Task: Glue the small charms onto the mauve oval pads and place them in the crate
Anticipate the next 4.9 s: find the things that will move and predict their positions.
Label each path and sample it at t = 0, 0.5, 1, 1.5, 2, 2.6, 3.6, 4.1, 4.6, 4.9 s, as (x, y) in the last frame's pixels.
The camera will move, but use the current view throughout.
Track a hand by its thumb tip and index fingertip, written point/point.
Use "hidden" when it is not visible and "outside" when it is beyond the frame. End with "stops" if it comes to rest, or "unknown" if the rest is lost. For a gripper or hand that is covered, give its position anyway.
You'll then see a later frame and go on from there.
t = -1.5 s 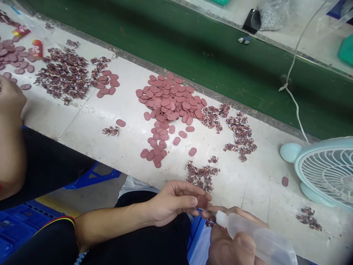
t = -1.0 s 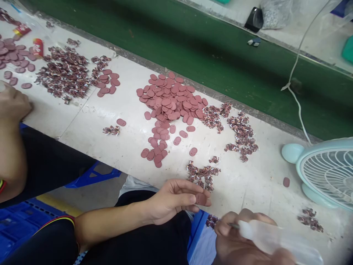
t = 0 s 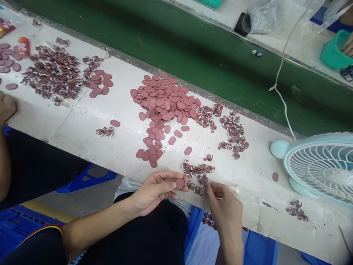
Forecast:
clear glue bottle: (247, 195) (247, 195) (247, 195) (247, 195) (247, 195) (247, 195) (247, 195) (247, 195) (259, 208) (252, 241)
mauve oval pad: (180, 183) (185, 188) (195, 204) (196, 203) (197, 202) (215, 212) (236, 242) hidden hidden hidden
mauve oval pad: (188, 150) (188, 150) (188, 150) (188, 150) (188, 150) (188, 150) (180, 158) (169, 160) (191, 204) (197, 208)
small mauve metal charm: (205, 184) (210, 189) (203, 206) (202, 204) (203, 201) (222, 215) (238, 245) hidden hidden hidden
left hand: (180, 183)/(183, 178) (185, 188)/(188, 181) (193, 208)/(196, 196) (194, 209)/(194, 199) (195, 207)/(194, 211) (193, 185)/(197, 180) (184, 158)/(183, 155) (171, 159)/(174, 154) (189, 206)/(198, 197) (195, 209)/(204, 200)
right hand: (205, 183)/(209, 187) (208, 189)/(212, 192) (201, 209)/(199, 204) (201, 207)/(198, 202) (202, 204)/(198, 201) (225, 221)/(224, 211) (239, 236)/(240, 235) (273, 250)/(259, 242) (272, 211)/(245, 198) (237, 228)/(234, 215)

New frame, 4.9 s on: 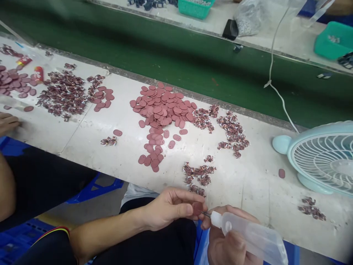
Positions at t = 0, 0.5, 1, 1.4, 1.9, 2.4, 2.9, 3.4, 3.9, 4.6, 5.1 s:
clear glue bottle: (251, 237) (248, 235) (253, 237) (271, 225) (257, 197) stops
mauve oval pad: (197, 208) (196, 206) (196, 205) (197, 198) (180, 181) (181, 188) (195, 201) (196, 200) (198, 201) (218, 208) outside
small mauve metal charm: (208, 158) (208, 158) (208, 158) (208, 158) (208, 158) (210, 156) (202, 198) (201, 197) (203, 199) (225, 208) outside
left hand: (195, 209)/(204, 200) (194, 207)/(204, 198) (194, 205)/(203, 197) (196, 200)/(205, 192) (177, 181)/(181, 175) (179, 191)/(184, 181) (194, 207)/(196, 194) (195, 203)/(193, 205) (197, 204)/(195, 205) (192, 180)/(193, 174) (184, 141)/(181, 140)
right hand: (236, 226)/(233, 213) (229, 221)/(231, 208) (232, 235)/(226, 210) (271, 224)/(246, 205) (218, 180)/(219, 175) (211, 160)/(209, 157) (198, 205)/(198, 199) (198, 209)/(199, 199) (200, 210)/(202, 202) (224, 215)/(229, 208) (289, 264)/(284, 264)

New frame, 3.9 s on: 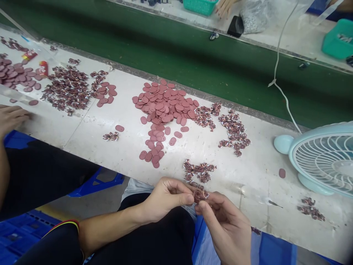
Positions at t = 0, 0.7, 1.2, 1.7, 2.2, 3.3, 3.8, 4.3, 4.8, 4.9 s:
clear glue bottle: (253, 194) (253, 194) (253, 194) (253, 194) (253, 194) (248, 212) (245, 233) stops
mauve oval pad: (197, 196) (217, 204) (272, 264) (252, 242) hidden hidden hidden hidden hidden hidden
mauve oval pad: (178, 134) (178, 134) (181, 136) (174, 147) (165, 161) (200, 202) stops
small mauve metal charm: (202, 194) (228, 207) outside (258, 245) hidden hidden hidden hidden hidden hidden
left hand: (197, 199)/(195, 200) (192, 176)/(193, 171) (185, 138)/(182, 137) unknown
right hand: (199, 205)/(201, 197) (223, 210)/(228, 205) (286, 263)/(281, 262) (253, 233)/(256, 233) (278, 242)/(275, 242) (250, 212)/(234, 199) (226, 218)/(217, 198) unknown

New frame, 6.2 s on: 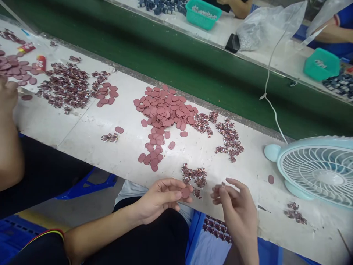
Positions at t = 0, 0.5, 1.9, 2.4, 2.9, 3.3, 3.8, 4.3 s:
mauve oval pad: (186, 192) (193, 204) (194, 202) (255, 245) (251, 251) (247, 246) hidden hidden
mauve oval pad: (172, 145) (172, 145) (172, 145) (172, 146) (173, 147) (170, 156) (167, 171) (185, 199)
small mauve metal charm: (222, 186) (199, 203) (199, 199) (264, 252) (253, 253) (250, 247) hidden hidden
left hand: (183, 194)/(185, 189) (191, 211)/(191, 200) (193, 207)/(191, 207) (178, 158)/(180, 154) (176, 150)/(174, 151) unknown
right hand: (219, 188)/(220, 181) (196, 209)/(196, 201) (196, 205)/(196, 202) (266, 254)/(270, 251) (256, 249)/(255, 250) (248, 240)/(250, 241) (277, 249)/(271, 246) (259, 201)/(249, 193)

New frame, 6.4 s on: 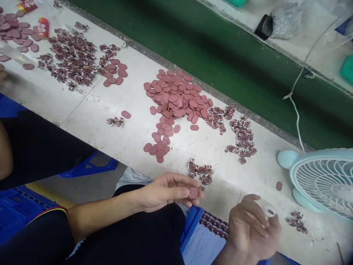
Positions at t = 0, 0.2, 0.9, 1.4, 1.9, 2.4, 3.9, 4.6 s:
clear glue bottle: (264, 208) (256, 203) stops
mauve oval pad: (194, 193) (187, 184) (184, 183) (195, 195) (200, 198) (200, 194) (241, 253) hidden
mauve oval pad: (176, 129) (176, 129) (176, 129) (176, 129) (176, 129) (176, 129) (185, 155) (173, 164)
small mauve metal charm: hidden hidden (207, 167) (212, 207) (204, 198) (206, 192) (244, 255) hidden
left hand: (192, 192)/(200, 185) (186, 184)/(193, 178) (184, 184)/(190, 177) (194, 199)/(201, 187) (198, 204)/(201, 193) (201, 196)/(197, 201) (192, 156)/(186, 153) (177, 164)/(179, 158)
right hand: (270, 216)/(240, 192) (263, 211)/(240, 191) (204, 168)/(207, 168) (212, 208)/(214, 206) (204, 204)/(205, 201) (203, 196)/(204, 194) (246, 247)/(245, 247) (261, 253)/(258, 250)

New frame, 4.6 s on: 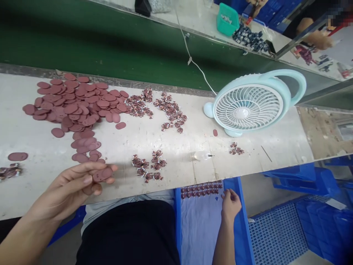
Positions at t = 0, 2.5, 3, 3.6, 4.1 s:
clear glue bottle: (201, 156) hidden (185, 160) stops
mauve oval pad: (103, 174) (127, 190) (113, 183) (110, 185) (120, 194)
small mauve metal charm: hidden (143, 166) (143, 166) (159, 166) (141, 191)
left hand: (100, 172)/(105, 165) (135, 189)/(147, 176) (121, 182)/(130, 172) (120, 183)/(129, 173) (130, 196)/(137, 179)

